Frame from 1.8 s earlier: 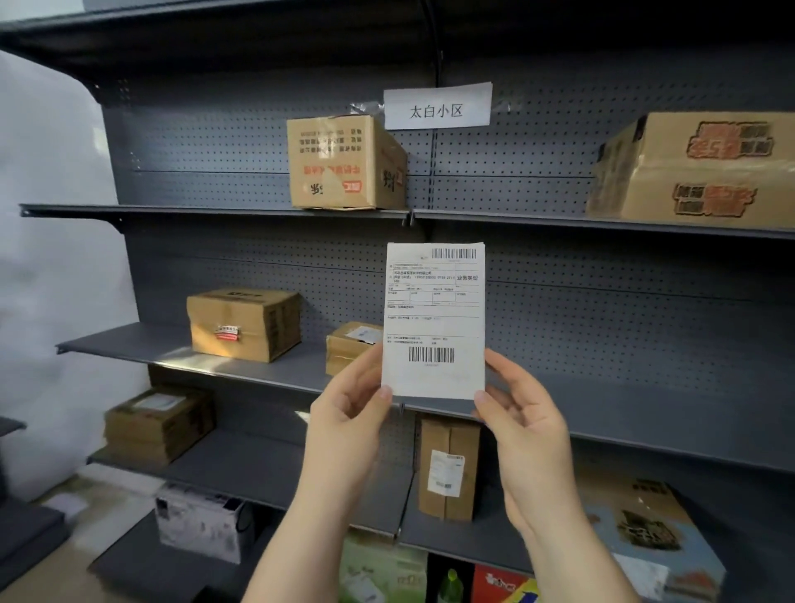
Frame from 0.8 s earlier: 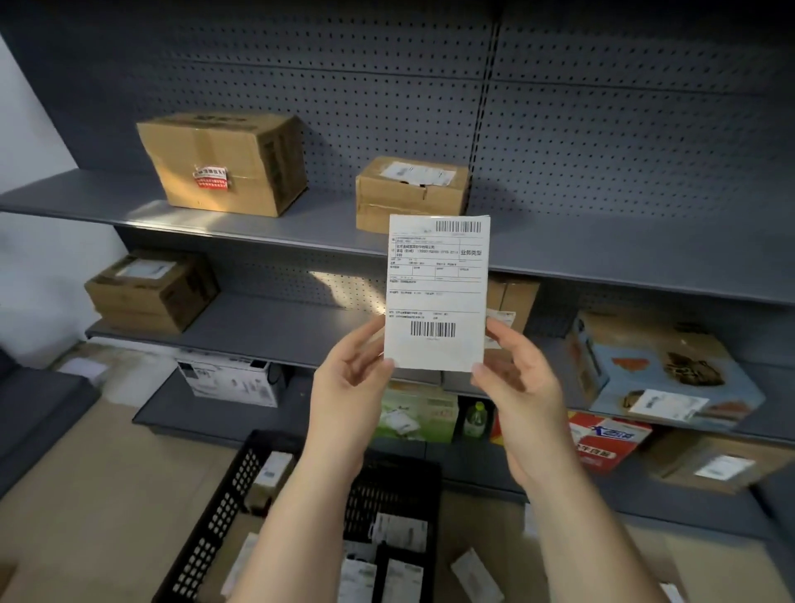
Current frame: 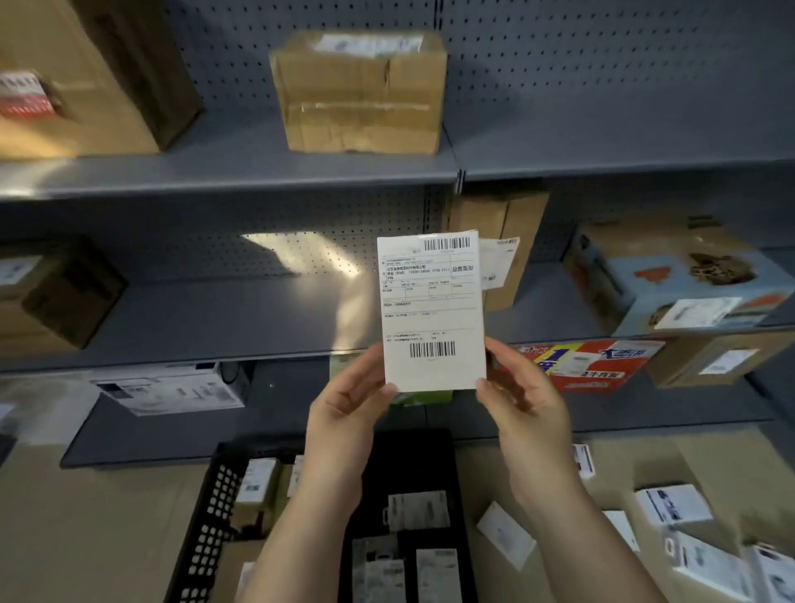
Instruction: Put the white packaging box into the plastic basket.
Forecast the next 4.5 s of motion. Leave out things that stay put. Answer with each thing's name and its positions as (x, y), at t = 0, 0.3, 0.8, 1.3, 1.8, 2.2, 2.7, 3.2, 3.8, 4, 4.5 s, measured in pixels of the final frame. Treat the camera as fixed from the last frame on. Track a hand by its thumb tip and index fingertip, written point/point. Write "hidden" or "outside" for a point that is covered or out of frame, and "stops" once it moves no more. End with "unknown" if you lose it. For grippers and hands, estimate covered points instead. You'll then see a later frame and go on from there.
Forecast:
white box with shipping label: (431, 311) (418, 399) (416, 456) (411, 473) (406, 484) (402, 486) (412, 498) (418, 510) stops
left hand: (392, 393)/(390, 348) (393, 442)/(394, 415) (395, 488)/(390, 465) (401, 504)/(393, 475) (403, 504)/(401, 493) (377, 488)/(378, 478) (391, 498)/(387, 491) (380, 492)/(396, 510) (385, 487)/(394, 492) (391, 485)/(392, 481) (420, 467)/(423, 455)
right hand: (476, 385)/(479, 343) (445, 442)/(447, 417) (437, 485)/(437, 467) (436, 488)/(426, 474) (434, 484)/(428, 472) (429, 474)/(432, 463) (429, 476)/(437, 470) (425, 482)/(429, 482) (419, 493)/(428, 481) (414, 494)/(425, 477) (438, 476)/(443, 454)

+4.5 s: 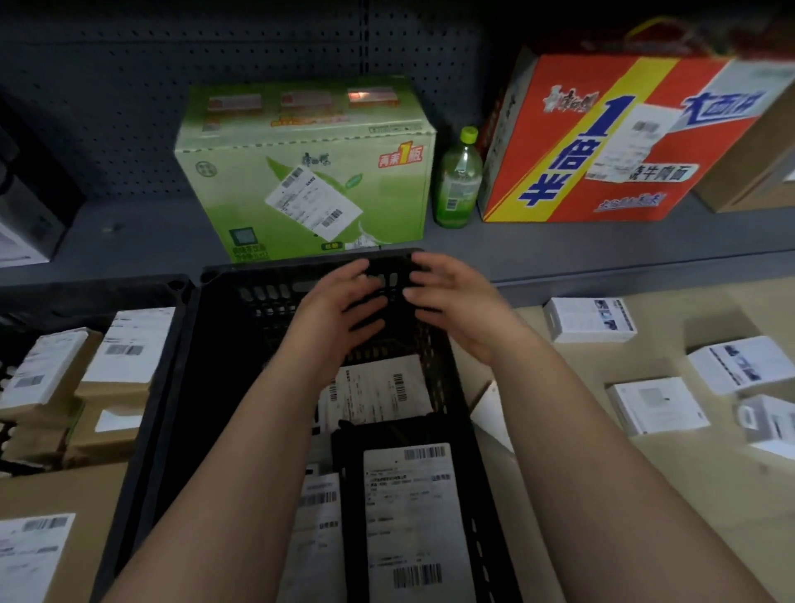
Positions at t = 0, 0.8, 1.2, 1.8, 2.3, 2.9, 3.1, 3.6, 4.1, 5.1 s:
white charger box with shipping label: (493, 415) (493, 415) (493, 415) (638, 426) (779, 329) (414, 245) (331, 301) (303, 320) (295, 310) (263, 283)
left hand: (362, 281)/(368, 264) (546, 338)/(542, 352) (508, 352)/(500, 367) (510, 361)/(524, 396) (553, 259)/(563, 301) (285, 203)/(344, 246) (257, 260)/(305, 286) (268, 282)/(299, 288) (278, 303)/(274, 294) (318, 322)/(319, 306)
right hand: (402, 295)/(409, 261) (596, 402)/(596, 389) (572, 449)/(565, 439) (570, 435)/(564, 430) (664, 338)/(676, 333) (462, 208)/(461, 225) (419, 254)/(423, 243) (429, 251)/(420, 271) (413, 282)/(417, 269) (321, 315)/(330, 319)

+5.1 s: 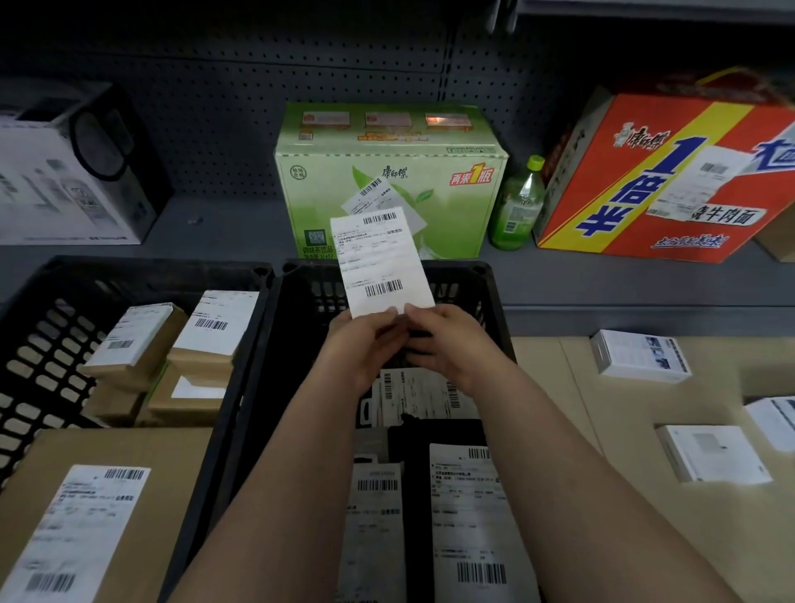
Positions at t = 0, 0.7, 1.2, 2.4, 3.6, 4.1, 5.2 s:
white charger box with shipping label: (380, 264) (416, 317) (416, 376) (444, 389) stops
white charger box with shipping label: (714, 454) (714, 454) (714, 454) (714, 454) (714, 454) (712, 454) (521, 266)
left hand: (395, 316)/(394, 303) (358, 328)/(358, 320) (372, 390)/(367, 378) (409, 299)/(414, 300) (704, 442)/(688, 447) (701, 457)/(703, 459) (467, 260)/(487, 290)
right hand: (402, 309)/(404, 316) (472, 300)/(482, 297) (444, 366)/(449, 368) (508, 351)/(501, 325) (768, 492)/(768, 481) (768, 480)/(751, 468) (586, 279)/(591, 251)

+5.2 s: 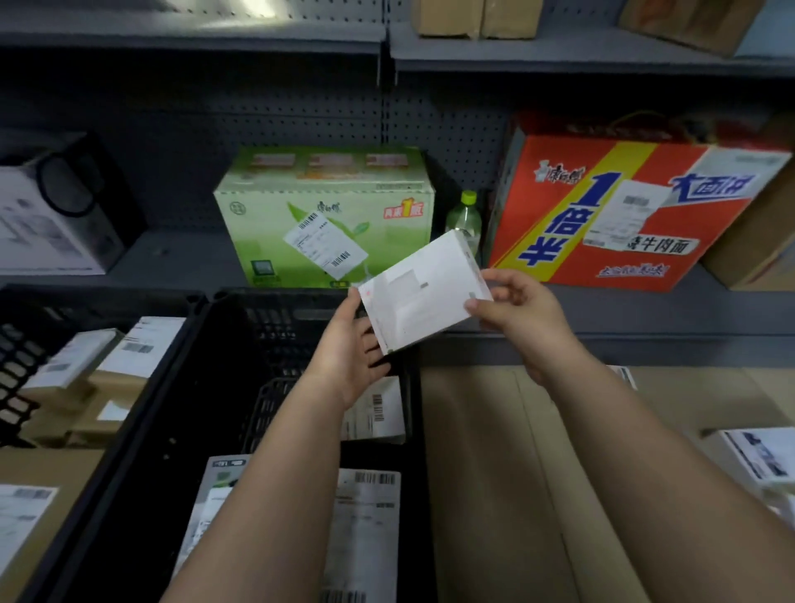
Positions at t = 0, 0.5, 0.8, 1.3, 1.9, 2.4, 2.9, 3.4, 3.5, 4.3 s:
white charger box with shipping label: (422, 292) (378, 295) (387, 288) (366, 288) (380, 272) (394, 290) (372, 321) (344, 369) (345, 369) (352, 402)
left hand: (356, 286)/(390, 316) (377, 260)/(394, 289) (360, 300)/(360, 291) (317, 305)/(331, 290) (370, 331)/(375, 306) (321, 271)/(312, 256) (308, 318)/(306, 305) (283, 387)/(298, 357) (283, 392)/(300, 362) (287, 393)/(305, 400)
right hand: (467, 304)/(477, 278) (379, 330)/(387, 296) (350, 350)/(347, 301) (402, 313)/(424, 286) (373, 328)/(373, 316) (432, 291)/(443, 278) (426, 327)/(418, 296) (376, 366)/(367, 358) (371, 364)/(377, 350) (371, 353)/(386, 368)

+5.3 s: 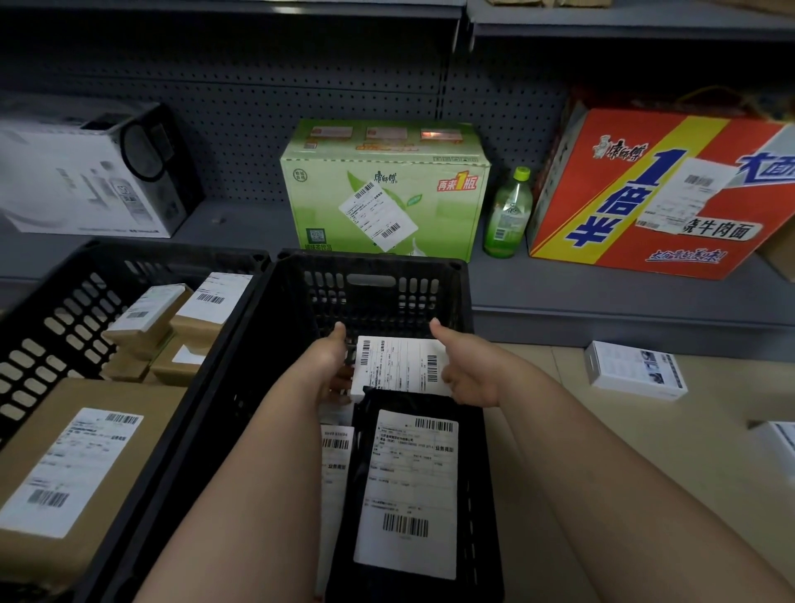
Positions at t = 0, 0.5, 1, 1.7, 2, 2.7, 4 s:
left hand: (340, 324)/(363, 356) (400, 289)/(397, 276) (560, 71)/(540, 49) unknown
right hand: (428, 321)/(438, 341) (464, 308)/(462, 292) (699, 103)/(683, 77) unknown

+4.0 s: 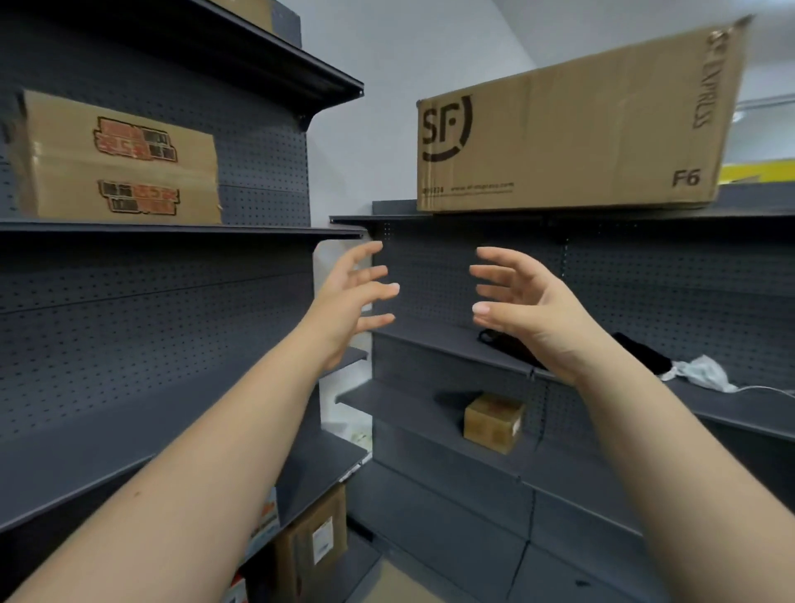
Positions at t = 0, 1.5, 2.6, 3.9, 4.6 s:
small cardboard parcel with white label: hidden outside outside outside (455, 579)
left hand: (394, 288)/(386, 246) (443, 402)/(447, 386) outside outside (446, 590)/(438, 577)
right hand: (471, 312)/(476, 253) (481, 431)/(490, 412) outside outside (465, 590)/(476, 573)

